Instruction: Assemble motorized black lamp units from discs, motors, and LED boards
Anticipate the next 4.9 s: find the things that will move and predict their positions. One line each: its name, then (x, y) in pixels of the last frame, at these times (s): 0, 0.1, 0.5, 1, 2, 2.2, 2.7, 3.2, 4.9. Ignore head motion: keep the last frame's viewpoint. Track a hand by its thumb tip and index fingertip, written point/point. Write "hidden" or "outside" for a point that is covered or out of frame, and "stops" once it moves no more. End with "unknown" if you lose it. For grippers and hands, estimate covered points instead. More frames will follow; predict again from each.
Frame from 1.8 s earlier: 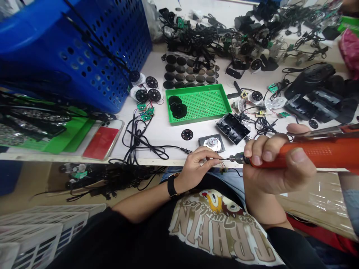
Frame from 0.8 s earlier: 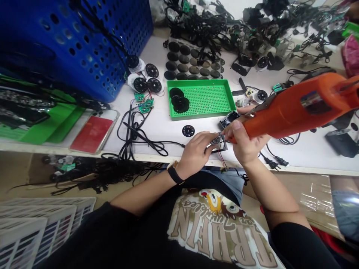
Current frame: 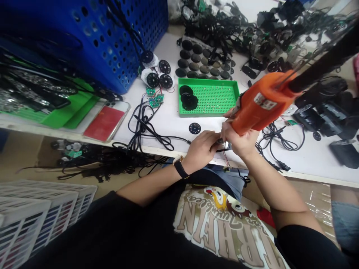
orange electric screwdriver: (261, 105) (277, 103) (275, 60) (257, 61) (301, 117) (297, 125) (282, 120) (254, 112) hidden
left hand: (219, 143)/(223, 138) (220, 144)/(224, 137) (220, 146)/(223, 132) (220, 149)/(223, 130) (224, 149)/(217, 130) (222, 149)/(217, 130) (222, 147)/(219, 132) (222, 147)/(221, 136) (225, 150)/(230, 147)
right hand: (223, 123)/(232, 119) (234, 117)/(241, 115) (242, 66)/(246, 67) (230, 65)/(235, 67) (264, 107)/(269, 104) (240, 122)/(246, 116) (224, 126)/(226, 122) (204, 129)/(210, 124) unknown

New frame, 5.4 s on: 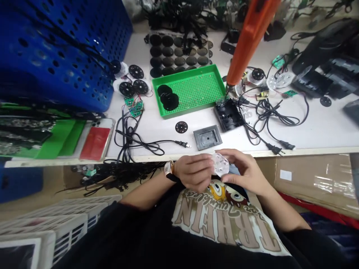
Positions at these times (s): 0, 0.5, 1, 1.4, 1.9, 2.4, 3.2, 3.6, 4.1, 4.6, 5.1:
orange electric screwdriver: (250, 37) (250, 37) (250, 37) (250, 37) (250, 37) (250, 37) (250, 37) (250, 37) (250, 37) (250, 37) outside
white LED motor assembly with cord: (220, 164) (219, 154) (214, 149) (210, 139) (211, 138) (211, 137) (211, 136) (209, 141) (212, 140) (211, 143) (212, 143)
black perforated disc: (181, 127) (181, 127) (181, 127) (182, 128) (181, 126) (209, 138) (219, 145) (217, 140) (188, 121) (213, 140) (214, 140)
left hand: (209, 176)/(208, 176) (209, 166)/(207, 147) (202, 157)/(201, 139) (183, 132)/(183, 120) (178, 131)/(183, 122) (204, 135)/(208, 127) (203, 144)/(219, 141) (221, 153)/(219, 125) (198, 133)/(190, 116) (220, 149)/(214, 131) (220, 149)/(213, 132)
right hand: (218, 180)/(217, 153) (213, 167)/(223, 145) (209, 160)/(219, 139) (205, 147)/(215, 133) (209, 149)/(218, 130) (211, 140)/(213, 127) (222, 138)/(219, 132) (224, 136)/(225, 128) (237, 132)/(235, 124) (236, 118)/(250, 97) (205, 32)/(217, 24)

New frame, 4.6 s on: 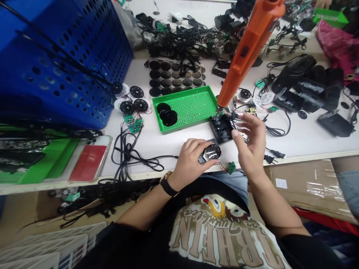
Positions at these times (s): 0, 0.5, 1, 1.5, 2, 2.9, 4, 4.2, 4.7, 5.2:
orange electric screwdriver: (247, 52) (239, 40) (212, 64) (213, 66) (240, 51) (242, 37) (250, 41) (253, 42) stops
black perforated disc: (212, 152) (211, 152) (207, 151) (208, 152) (197, 137) (197, 118) (110, 162) (127, 166) (153, 164) (177, 155)
left hand: (219, 161)/(213, 143) (220, 161)/(212, 145) (218, 161)/(210, 145) (219, 162)/(210, 145) (208, 145)/(200, 131) (204, 124)/(198, 114) (126, 168)/(114, 152) (140, 173)/(128, 155) (168, 169)/(159, 152) (193, 160)/(184, 145)
right hand: (232, 132)/(242, 114) (204, 67)/(212, 60) (191, 74)/(197, 78) (193, 73)/(200, 76) (207, 65)/(212, 67) (211, 51)/(219, 55) unknown

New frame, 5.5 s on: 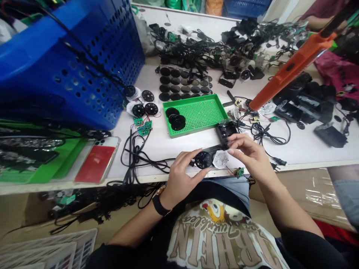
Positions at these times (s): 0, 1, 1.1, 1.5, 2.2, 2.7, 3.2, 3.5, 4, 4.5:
orange electric screwdriver: (289, 71) (272, 59) (284, 69) (292, 130) (306, 124) (315, 125) (315, 125) (311, 127) (306, 128) (322, 132)
black perforated disc: (203, 159) (207, 161) (207, 162) (209, 163) (209, 165) (213, 166) (215, 167) (216, 167) (214, 166) (217, 164)
left hand: (210, 168)/(204, 151) (204, 150)/(210, 151) (201, 150)/(207, 150) (197, 152)/(204, 150) (211, 175)/(214, 159) (215, 173)/(218, 158) (218, 175)/(219, 157) (219, 175)/(219, 157) (216, 173)/(218, 157) (222, 173)/(220, 156)
right hand: (227, 149)/(230, 151) (238, 95)/(243, 78) (241, 99)/(239, 85) (238, 133)/(226, 124) (253, 124)/(247, 117) (255, 127)/(252, 119) (258, 127)/(253, 121) (257, 128)/(253, 120) (257, 128)/(255, 120) (291, 123)/(285, 114)

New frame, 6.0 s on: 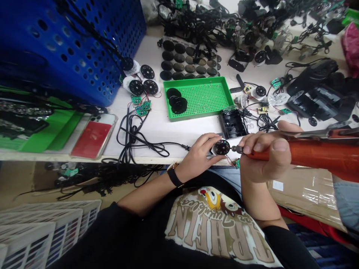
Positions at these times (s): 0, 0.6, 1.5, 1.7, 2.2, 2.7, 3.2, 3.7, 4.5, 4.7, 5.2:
orange electric screwdriver: (311, 153) (305, 152) (331, 108) (322, 69) (291, 48) stops
white LED motor assembly with cord: (219, 151) (220, 150) (218, 149) (220, 150) (226, 156) (236, 163) (240, 180) (243, 173) (243, 151) (236, 133) (135, 77)
black perforated disc: (222, 147) (222, 147) (222, 147) (222, 149) (227, 150) (235, 155) (241, 171) (238, 162) (237, 144) (231, 124) (129, 56)
left hand: (227, 158)/(225, 139) (227, 158)/(225, 141) (225, 160)/(224, 132) (224, 159)/(226, 133) (237, 165)/(229, 144) (242, 171)/(240, 156) (242, 198)/(251, 170) (244, 172)/(246, 164) (244, 144)/(244, 144) (237, 117)/(242, 127) (124, 55)/(134, 68)
right hand: (276, 139)/(270, 136) (262, 139)/(254, 148) (291, 103)/(301, 89) (270, 101)/(276, 86) (236, 172)/(243, 151) (258, 179)/(264, 169) (259, 204)/(262, 195) (256, 192)/(258, 182) (295, 206)/(268, 202) (281, 199)/(245, 192) (216, 171)/(201, 171)

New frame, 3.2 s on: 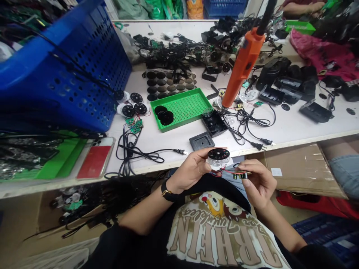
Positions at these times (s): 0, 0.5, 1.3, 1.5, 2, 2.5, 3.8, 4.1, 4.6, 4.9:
white LED motor assembly with cord: (219, 161) (221, 156) (218, 140) (204, 126) (121, 100) (139, 104) (143, 110) stops
black perforated disc: (219, 154) (220, 150) (216, 136) (202, 119) (115, 87) hidden (139, 109) stops
small white motor unit: (244, 97) (244, 97) (244, 97) (244, 97) (244, 97) (244, 97) (244, 97) (241, 98) (268, 85) (274, 97)
left hand: (213, 168)/(226, 151) (220, 154)/(226, 150) (216, 132)/(221, 134) (198, 110)/(212, 119) (110, 86)/(120, 95) (144, 102)/(143, 92) (198, 147)/(201, 134) (206, 150)/(209, 138) (201, 149)/(201, 135) (204, 150)/(201, 132)
right hand: (242, 179)/(240, 169) (235, 168)/(234, 160) (265, 170)/(245, 173) (246, 163)/(220, 166) (204, 163)/(192, 167) (141, 177)/(130, 162) (249, 106)/(247, 101) (239, 101)/(242, 92) (264, 97)/(279, 70) (275, 115)/(290, 78)

